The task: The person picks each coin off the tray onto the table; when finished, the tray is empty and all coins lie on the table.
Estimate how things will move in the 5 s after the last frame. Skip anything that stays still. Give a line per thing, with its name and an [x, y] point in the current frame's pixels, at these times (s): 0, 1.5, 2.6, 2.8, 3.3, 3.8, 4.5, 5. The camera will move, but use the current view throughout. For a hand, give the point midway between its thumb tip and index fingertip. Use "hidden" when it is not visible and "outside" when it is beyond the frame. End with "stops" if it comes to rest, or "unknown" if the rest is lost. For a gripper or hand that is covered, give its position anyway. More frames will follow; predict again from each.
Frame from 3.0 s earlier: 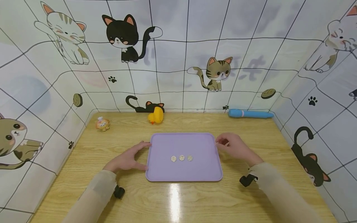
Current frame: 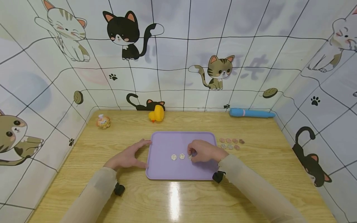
silver coin: [190, 157] [189, 156] [202, 151] [209, 148] [225, 148] [225, 152] stops
right hand: [194, 158] [192, 156] [204, 152] [212, 149] [229, 147] [229, 152] stops

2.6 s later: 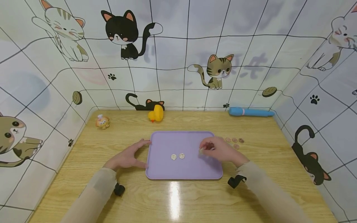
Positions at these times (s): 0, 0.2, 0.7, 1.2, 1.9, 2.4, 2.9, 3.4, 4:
silver coin: [201, 151] [209, 148] [225, 147] [225, 151] stops
right hand: [204, 151] [212, 148] [229, 146] [229, 151] [228, 151] [228, 152] [228, 152] [228, 148] [210, 147]

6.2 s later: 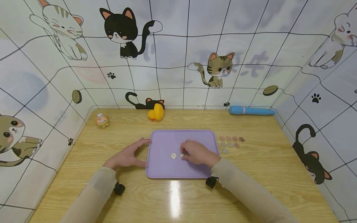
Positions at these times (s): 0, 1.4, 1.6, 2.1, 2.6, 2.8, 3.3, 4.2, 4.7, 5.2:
silver coin: [182, 155] [182, 155] [182, 155] [182, 155] [183, 155] [183, 155] [187, 154] [215, 146] [228, 148] [231, 152]
right hand: [184, 157] [184, 157] [183, 157] [183, 157] [184, 157] [185, 157] [189, 155] [217, 146] [231, 148] [235, 151]

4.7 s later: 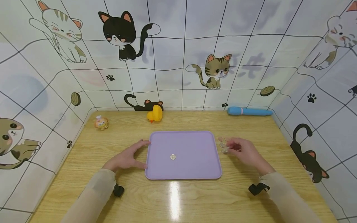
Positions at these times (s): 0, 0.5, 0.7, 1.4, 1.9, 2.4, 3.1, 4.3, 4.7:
right hand: [230, 148] [234, 152] [234, 151] [234, 152] [233, 152] [233, 152] [219, 147] [176, 157] [174, 158]

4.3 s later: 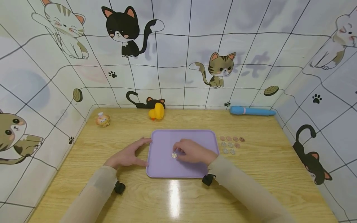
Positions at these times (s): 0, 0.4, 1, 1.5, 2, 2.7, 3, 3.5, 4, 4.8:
silver coin: [174, 155] [174, 155] [174, 155] [175, 155] [174, 156] [173, 157] [175, 157] [177, 158] [179, 156] [206, 149]
right hand: [178, 155] [176, 157] [177, 157] [176, 157] [176, 158] [175, 159] [175, 159] [178, 159] [181, 158] [207, 149]

